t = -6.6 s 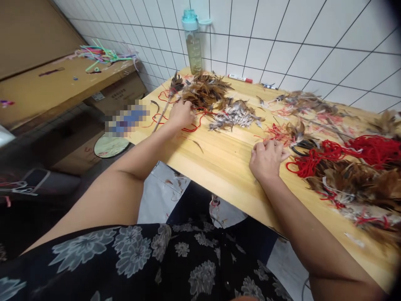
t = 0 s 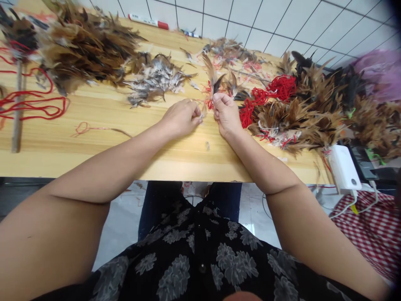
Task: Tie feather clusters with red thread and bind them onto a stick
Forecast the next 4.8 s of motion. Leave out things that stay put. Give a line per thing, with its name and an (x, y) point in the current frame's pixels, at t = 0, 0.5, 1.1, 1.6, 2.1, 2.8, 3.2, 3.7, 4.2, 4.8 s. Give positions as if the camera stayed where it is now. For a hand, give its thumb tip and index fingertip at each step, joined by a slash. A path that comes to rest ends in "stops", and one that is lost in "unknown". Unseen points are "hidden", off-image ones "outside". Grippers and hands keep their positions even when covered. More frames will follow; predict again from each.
small brown feather cluster: (214, 82) (209, 82) (200, 92) (201, 87) (195, 88) (212, 81) (214, 80) (200, 87) (198, 90) (206, 89)
left hand: (197, 123)/(197, 120) (193, 93)/(187, 93) (202, 103)/(192, 101) (204, 93)/(188, 94) (202, 105)/(192, 105) (185, 84)/(187, 79) (188, 85)/(185, 81) (188, 104)/(189, 102) (195, 102)/(188, 106) (198, 104)/(199, 107)
right hand: (209, 81)/(210, 100) (206, 89)/(207, 103) (197, 96)/(199, 108) (191, 96)/(205, 110) (186, 105)/(200, 114) (199, 88)/(202, 102) (203, 84)/(205, 101) (192, 99)/(200, 112) (184, 107)/(196, 115) (197, 105)/(203, 112)

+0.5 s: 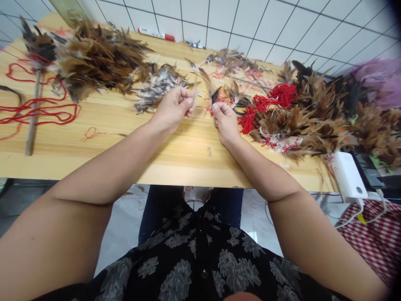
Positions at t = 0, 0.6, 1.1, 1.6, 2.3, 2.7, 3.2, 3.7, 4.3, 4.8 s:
small brown feather cluster: (211, 90) (203, 99) (204, 95) (198, 96) (214, 89) (217, 88) (203, 95) (201, 97) (208, 96) (205, 98)
left hand: (196, 100)/(190, 100) (204, 110)/(195, 107) (206, 101)/(191, 101) (205, 111)/(195, 112) (188, 91)/(191, 87) (191, 92)/(188, 88) (191, 110)/(192, 109) (198, 109)/(191, 112) (201, 110)/(201, 114) (203, 113)/(199, 117)
right hand: (208, 96)/(209, 110) (199, 103)/(202, 115) (194, 104)/(207, 116) (189, 111)/(203, 120) (202, 96)/(204, 109) (205, 91)/(207, 107) (194, 106)/(202, 118) (187, 113)/(198, 121) (200, 111)/(206, 118) (207, 117)/(207, 123)

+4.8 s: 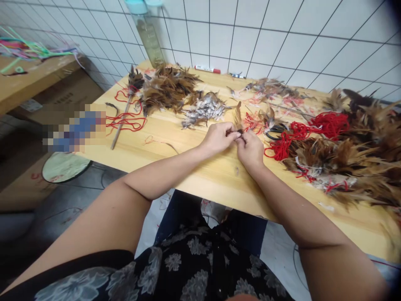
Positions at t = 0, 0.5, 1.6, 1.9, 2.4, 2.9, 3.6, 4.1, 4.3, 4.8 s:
small brown feather cluster: (239, 121) (238, 120) (247, 115) (247, 117) (244, 118) (246, 117) (241, 119) (245, 119) (244, 119) (248, 119)
small gray-brown feather: hidden hidden hidden hidden hidden (230, 114) (235, 122) (235, 120) (237, 121) hidden
left hand: (235, 134)/(230, 138) (236, 132)/(228, 135) (211, 110)/(207, 111) (206, 114)/(202, 114) (221, 112)/(211, 113) (228, 122)/(222, 123) (238, 136)/(227, 132) (240, 131)/(230, 131) (239, 132)/(231, 133) (234, 134)/(231, 138)
right hand: (238, 138)/(236, 143) (232, 136)/(233, 140) (236, 131)/(236, 137) (235, 128)/(235, 136) (230, 126)/(233, 138) (232, 126)/(233, 137) (229, 128)/(236, 139) (231, 127)/(236, 138) stops

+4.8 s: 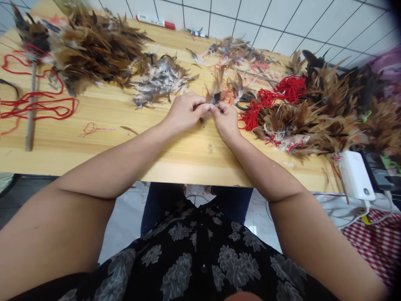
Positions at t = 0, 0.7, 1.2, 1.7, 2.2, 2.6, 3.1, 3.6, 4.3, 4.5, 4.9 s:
small brown feather cluster: (217, 88) (212, 89) (215, 87) (225, 81) (233, 80) (230, 80) (222, 83) (217, 85) (208, 88) (207, 89) (200, 85)
left hand: (204, 108)/(201, 112) (208, 103)/(201, 101) (211, 102)/(200, 102) (199, 103)/(201, 100) (208, 107)/(209, 108) (205, 92)/(198, 92) (207, 100)/(199, 94) (209, 99)/(201, 96) (217, 106)/(201, 102) (217, 104)/(201, 103) (213, 91)/(200, 99)
right hand: (200, 99)/(210, 113) (198, 100)/(206, 113) (202, 97)/(206, 109) (210, 90)/(209, 104) (212, 88)/(212, 98) (215, 89)/(213, 101) (206, 97)/(212, 110) (200, 100)/(210, 111) (192, 108)/(205, 116) (193, 110)/(203, 115) (195, 105)/(203, 112)

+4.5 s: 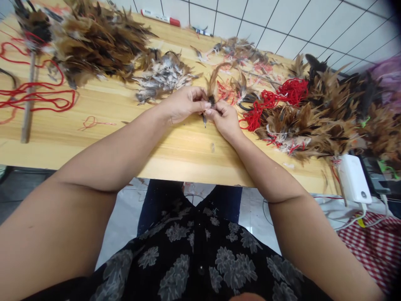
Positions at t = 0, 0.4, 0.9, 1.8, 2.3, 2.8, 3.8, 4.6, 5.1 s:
small brown feather cluster: (211, 88) (204, 84) (207, 84) (209, 83) (223, 80) (222, 85) (217, 83) (216, 85) (214, 87)
black feather: (204, 120) (204, 120) (204, 120) (204, 120) (204, 120) (203, 105) (203, 74) (212, 77) (209, 79)
left hand: (220, 104)/(205, 101) (217, 91)/(204, 98) (219, 94)/(205, 99) (218, 105)/(203, 100) (200, 113)/(194, 114) (190, 114)/(191, 115) (214, 101)/(205, 94) (214, 104)/(204, 97) (217, 108)/(207, 103)
right hand: (196, 108)/(205, 114) (198, 104)/(206, 111) (200, 101)/(206, 109) (203, 104)/(206, 110) (211, 93)/(215, 105) (210, 96)/(215, 108) (203, 94)/(215, 109) (199, 100)/(214, 112) (207, 110)/(211, 115)

